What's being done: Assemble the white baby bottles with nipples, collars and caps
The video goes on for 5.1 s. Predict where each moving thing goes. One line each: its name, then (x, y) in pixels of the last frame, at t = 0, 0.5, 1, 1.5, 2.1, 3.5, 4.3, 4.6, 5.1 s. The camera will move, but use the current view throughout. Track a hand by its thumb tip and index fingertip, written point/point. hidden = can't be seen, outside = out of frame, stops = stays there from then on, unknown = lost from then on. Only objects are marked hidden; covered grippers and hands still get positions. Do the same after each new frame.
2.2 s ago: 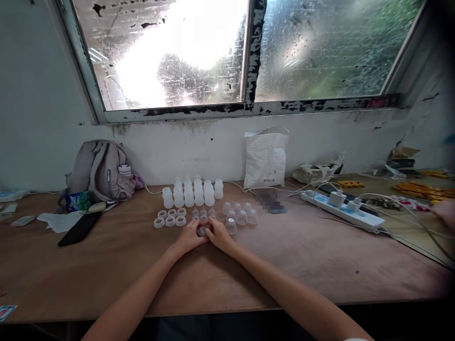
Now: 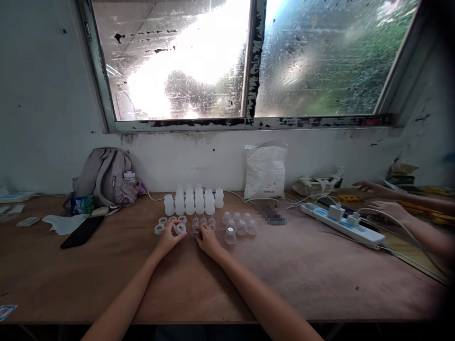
white collar ring: (181, 229) (154, 237) stops
white baby bottle: (208, 197) (208, 197) (208, 197) (208, 197) (207, 195) (214, 231) (207, 247) (205, 247) (204, 244)
clear dome cap: hidden hidden hidden hidden (206, 186) (224, 217) (225, 228) stops
left hand: (185, 232)/(182, 225) (159, 240)/(157, 233) (155, 243)/(149, 232) (156, 240)/(153, 231) (196, 237)/(197, 237) (217, 245)/(216, 238) (203, 251)/(212, 254) (201, 247)/(208, 254) (202, 244)/(209, 253)
right hand: (197, 237)/(195, 232) (199, 236)/(196, 232) (199, 236)/(196, 232) (199, 234)/(197, 231) (205, 186)/(204, 184) (220, 210)/(225, 220) (220, 217)/(231, 225) (223, 218)/(230, 229) (224, 216)/(228, 227)

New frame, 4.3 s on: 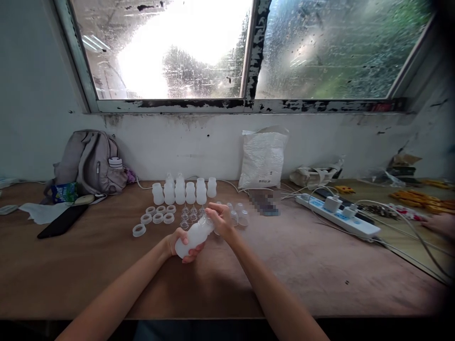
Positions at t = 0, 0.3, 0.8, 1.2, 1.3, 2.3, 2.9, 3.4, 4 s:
white baby bottle: (190, 241) (187, 241) (188, 238) (193, 241) (193, 240) (194, 226) (201, 226) (202, 229) (207, 230)
clear dome cap: (210, 221) (209, 222) (209, 219) (236, 198) (238, 202) (232, 228) stops
white collar ring: (204, 226) (203, 227) (204, 224) (205, 226) (205, 225) (191, 210) (197, 210) (199, 211) (206, 212)
clear silicone nipple: hidden hidden hidden (210, 220) (210, 219) (190, 203) (196, 204) (199, 206) (206, 206)
left hand: (186, 244)/(196, 247) (185, 240)/(193, 247) (186, 237)/(193, 246) (190, 243)/(201, 248) (191, 242)/(202, 246) (199, 223)/(203, 222) (205, 221)/(210, 221) (208, 224)/(211, 226) (214, 225)/(217, 225)
right hand: (207, 209)/(218, 218) (209, 210)/(217, 222) (211, 207)/(216, 219) (242, 187)/(243, 199) (242, 191)/(243, 202) (238, 216)/(240, 230) (249, 212)/(251, 211) (251, 211)/(251, 211) (232, 220)/(230, 232)

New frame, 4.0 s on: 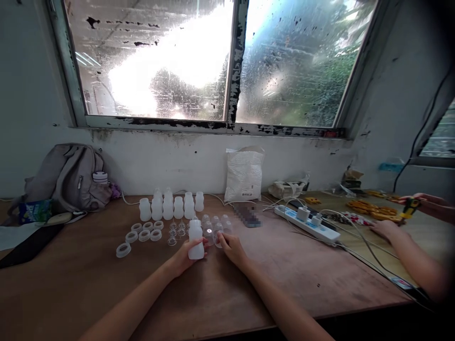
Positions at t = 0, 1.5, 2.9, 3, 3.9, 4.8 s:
white baby bottle: (196, 243) (194, 254) (177, 248) (174, 249) (182, 232) (188, 199)
white collar ring: (195, 225) (202, 234) (196, 230) (201, 224) (188, 252) (186, 248)
clear silicone nipple: (195, 220) hidden (201, 226) (207, 222) (188, 247) (186, 244)
left hand: (202, 238)/(205, 239) (201, 261)/(200, 256) (176, 249)/(185, 255) (173, 249)/(182, 254) (185, 238)/(183, 221) (192, 256)/(194, 243)
right hand: (219, 233)/(217, 245) (197, 227)/(202, 236) (203, 219)/(203, 226) (210, 214)/(207, 219) (188, 236)/(187, 234) (183, 190)/(180, 192)

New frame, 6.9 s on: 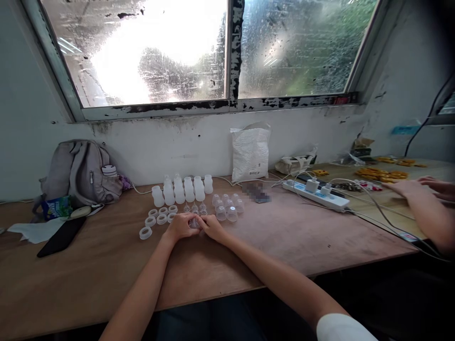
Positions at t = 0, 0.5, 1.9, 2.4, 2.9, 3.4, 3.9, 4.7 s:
white collar ring: (194, 224) (194, 224) (197, 218) (194, 217) (169, 226) (161, 227) stops
clear silicone nipple: (194, 222) (194, 222) (201, 215) (203, 212) (196, 220) stops
left hand: (197, 228)/(199, 221) (197, 228)/(200, 219) (202, 221)/(202, 212) (201, 220)/(198, 214) (175, 230)/(174, 220) (169, 229)/(163, 223) (163, 220)/(160, 220) (165, 224)/(163, 219)
right hand: (196, 218)/(199, 229) (197, 218)/(199, 227) (201, 208)/(208, 220) (207, 203)/(210, 219) (196, 224)/(199, 221) (202, 220)/(200, 216) (200, 220)/(198, 216) (198, 219)/(198, 216)

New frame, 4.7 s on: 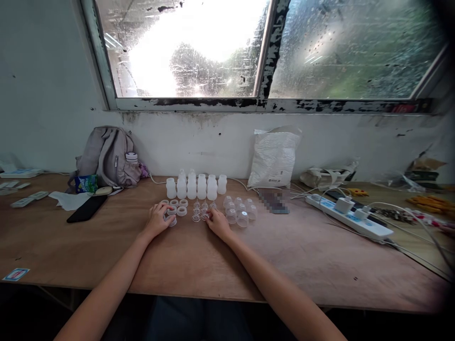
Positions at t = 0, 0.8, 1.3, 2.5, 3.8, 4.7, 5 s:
white baby bottle: (192, 177) (192, 178) (189, 175) (209, 218) (206, 219) (208, 221) (205, 214)
left hand: (174, 216)/(173, 210) (195, 176)/(194, 175) (198, 170)/(192, 171) (197, 191)/(204, 191) (205, 194)/(202, 192) stops
right hand: (207, 217)/(207, 214) (211, 212)/(209, 211) (223, 205)/(220, 201) (211, 210)/(201, 216) (201, 225)/(201, 220) (200, 225)/(202, 218) (200, 227)/(206, 214)

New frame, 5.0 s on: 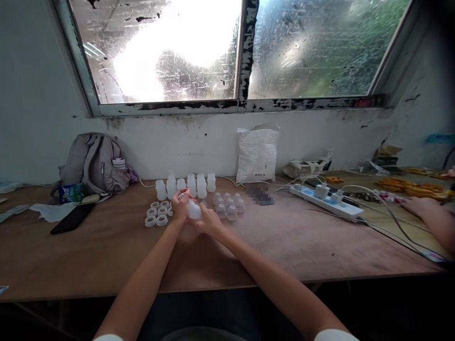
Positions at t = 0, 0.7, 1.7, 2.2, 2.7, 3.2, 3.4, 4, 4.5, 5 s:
white baby bottle: (194, 211) (194, 211) (200, 210) (199, 212) (200, 212) (202, 211) (203, 210) (209, 219) (208, 220) (200, 221)
clear dome cap: (186, 198) (180, 203) (180, 192) (191, 187) (213, 190) (246, 210) (241, 214) stops
left hand: (191, 191)/(190, 192) (180, 193)/(180, 196) (185, 190)/(183, 189) (189, 187)/(189, 180) (206, 197)/(201, 183) (211, 208)/(201, 193) (213, 211)/(203, 196) (218, 221)/(215, 208) (216, 221)/(216, 217) (204, 218)/(210, 221)
right hand: (190, 224)/(195, 211) (198, 218)/(197, 207) (194, 214)/(201, 198) (198, 207)/(206, 188) (210, 196)/(215, 180) (242, 211)/(248, 202) (240, 214)/(242, 208) (197, 202)/(198, 200) (204, 200)/(203, 201) (205, 200)/(198, 195)

